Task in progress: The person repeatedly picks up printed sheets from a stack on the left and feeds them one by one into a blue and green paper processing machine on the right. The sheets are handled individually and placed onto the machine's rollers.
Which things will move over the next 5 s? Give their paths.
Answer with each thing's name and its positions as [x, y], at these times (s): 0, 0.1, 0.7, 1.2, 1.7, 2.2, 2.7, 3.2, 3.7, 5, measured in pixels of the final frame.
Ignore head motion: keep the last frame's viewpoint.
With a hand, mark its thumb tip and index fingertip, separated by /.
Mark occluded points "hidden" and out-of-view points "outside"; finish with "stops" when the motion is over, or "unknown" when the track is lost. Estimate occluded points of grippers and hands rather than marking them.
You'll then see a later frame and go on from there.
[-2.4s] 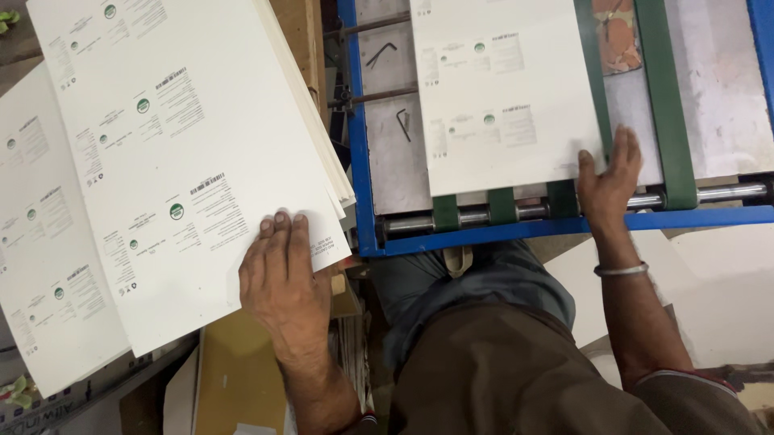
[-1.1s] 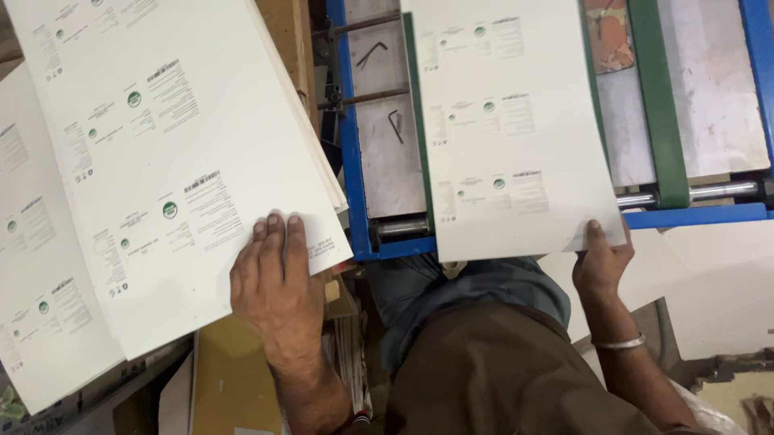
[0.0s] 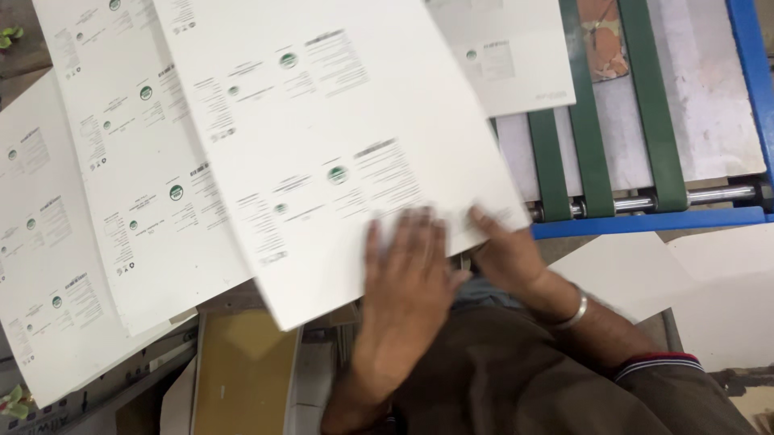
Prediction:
white printed sheet: [339, 121] [381, 108] [514, 123] [503, 80] [492, 62] [492, 62] [492, 62] hidden hidden hidden
white printed sheet: [139, 151] [139, 151] [194, 130] [195, 141] [296, 151] [503, 90] [510, 131] [505, 65] [505, 65] hidden
white printed sheet: hidden hidden hidden hidden [113, 164] [183, 126] [193, 135] [191, 131] [300, 152] [499, 79]
white printed sheet: hidden hidden hidden hidden hidden hidden hidden hidden [129, 175] [191, 131]
left hand: [466, 271]/[437, 224] [409, 261]/[376, 225] [317, 235]/[294, 217] [310, 261]/[299, 221] [429, 258]/[416, 215] [319, 225]/[293, 190] [336, 239]/[304, 219] [269, 249]/[264, 214] [464, 276]/[436, 225] [303, 241]/[299, 210]
right hand: [474, 212]/[465, 184] [515, 185]/[515, 165] [591, 230]/[596, 221] [569, 174]/[566, 169] [471, 263]/[438, 234] [593, 173]/[607, 153] [581, 239]/[580, 231] [547, 189]/[532, 189] [489, 205]/[470, 190] [581, 166]/[598, 147]

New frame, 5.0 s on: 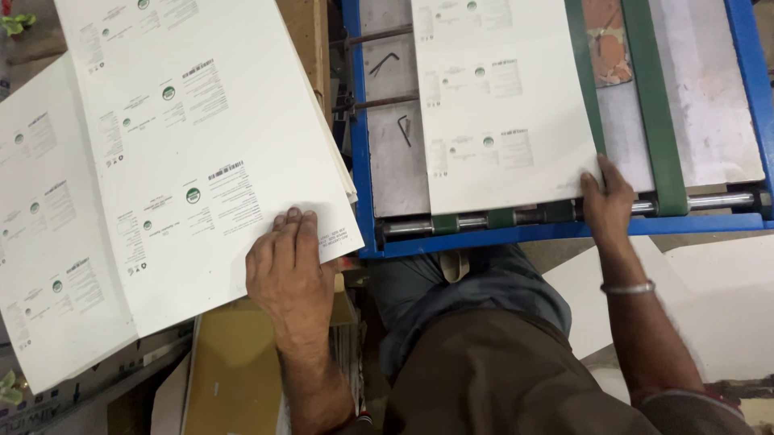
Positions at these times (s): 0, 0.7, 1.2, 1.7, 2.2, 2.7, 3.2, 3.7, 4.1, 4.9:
white printed sheet: [505, 87] [500, 49] [500, 49] hidden hidden hidden hidden hidden hidden hidden
white printed sheet: [206, 135] [214, 140] [463, 99] [508, 97] [507, 58] [507, 58] hidden hidden hidden hidden
white printed sheet: hidden hidden [200, 130] [203, 140] [192, 139] [407, 103] [530, 111] [505, 86] [501, 68] hidden
white printed sheet: hidden hidden hidden hidden hidden [193, 142] [211, 134] [211, 146] [208, 144] [513, 96]
left hand: [310, 245]/[307, 214] [327, 253]/[307, 224] [365, 245]/[327, 211] [324, 246]/[320, 229] [260, 261]/[246, 229] [432, 258]/[406, 217] [327, 234]/[326, 218] [327, 246]/[316, 221] [309, 248]/[307, 213] [319, 240]/[304, 205]
right hand: [586, 174]/[602, 156] [502, 191]/[488, 173] [564, 167]/[566, 153] [582, 198]/[590, 183] [527, 180]/[513, 177] [519, 192]/[522, 169] [587, 223]/[601, 210] [557, 171]/[561, 168] [507, 196]/[487, 186] [607, 194]/[611, 181]

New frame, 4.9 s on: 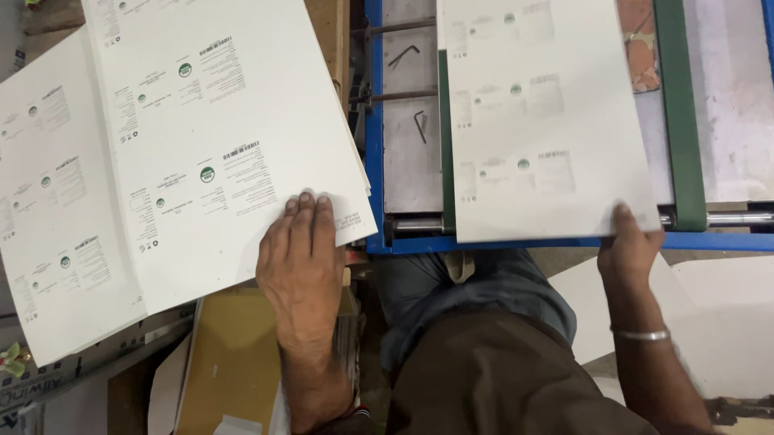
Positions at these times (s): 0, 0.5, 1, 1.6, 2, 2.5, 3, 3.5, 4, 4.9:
white printed sheet: [544, 103] [542, 102] [546, 46] [546, 46] hidden hidden hidden hidden hidden hidden
white printed sheet: [227, 121] [226, 124] [226, 118] [414, 98] [555, 99] [527, 90] [523, 64] [523, 64] hidden hidden
white printed sheet: hidden hidden hidden [202, 131] [232, 121] [237, 125] [226, 124] [462, 106] [541, 115] [515, 63]
white printed sheet: hidden hidden hidden hidden hidden hidden hidden [230, 108] [229, 112] [287, 130]
left hand: [334, 236]/[321, 199] [323, 242]/[324, 213] [311, 244]/[305, 219] [433, 263]/[406, 227] [336, 239]/[328, 209] [346, 241]/[322, 214] [312, 256]/[303, 209] [385, 236]/[351, 197] [339, 222]/[331, 207] [388, 239]/[382, 192]
right hand: [622, 206]/[627, 194] [599, 208]/[598, 202] [552, 184]/[537, 181] [540, 180]/[537, 166] [617, 208]/[626, 191] [586, 180]/[601, 169] [519, 195]/[499, 186] [577, 175]/[576, 161] [601, 230]/[608, 218] [487, 227]/[463, 207]

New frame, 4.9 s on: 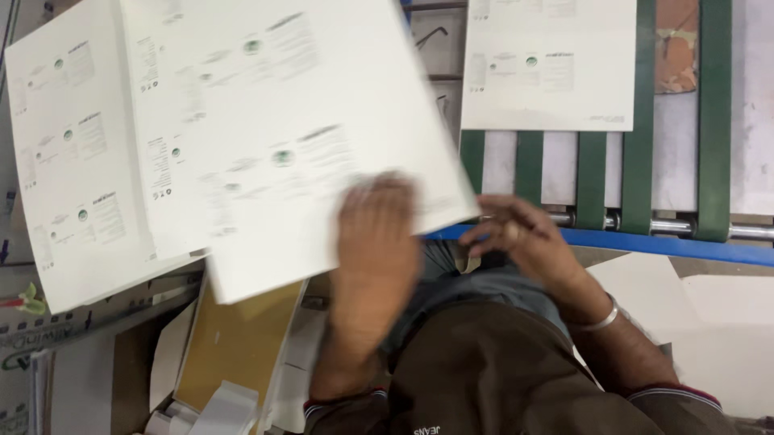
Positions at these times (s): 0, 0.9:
white printed sheet: [314, 115] [562, 117]
white printed sheet: [155, 127] [250, 94]
left hand: [407, 230]/[404, 183] [341, 203]/[342, 186]
right hand: [506, 226]/[484, 203] [638, 234]/[647, 218]

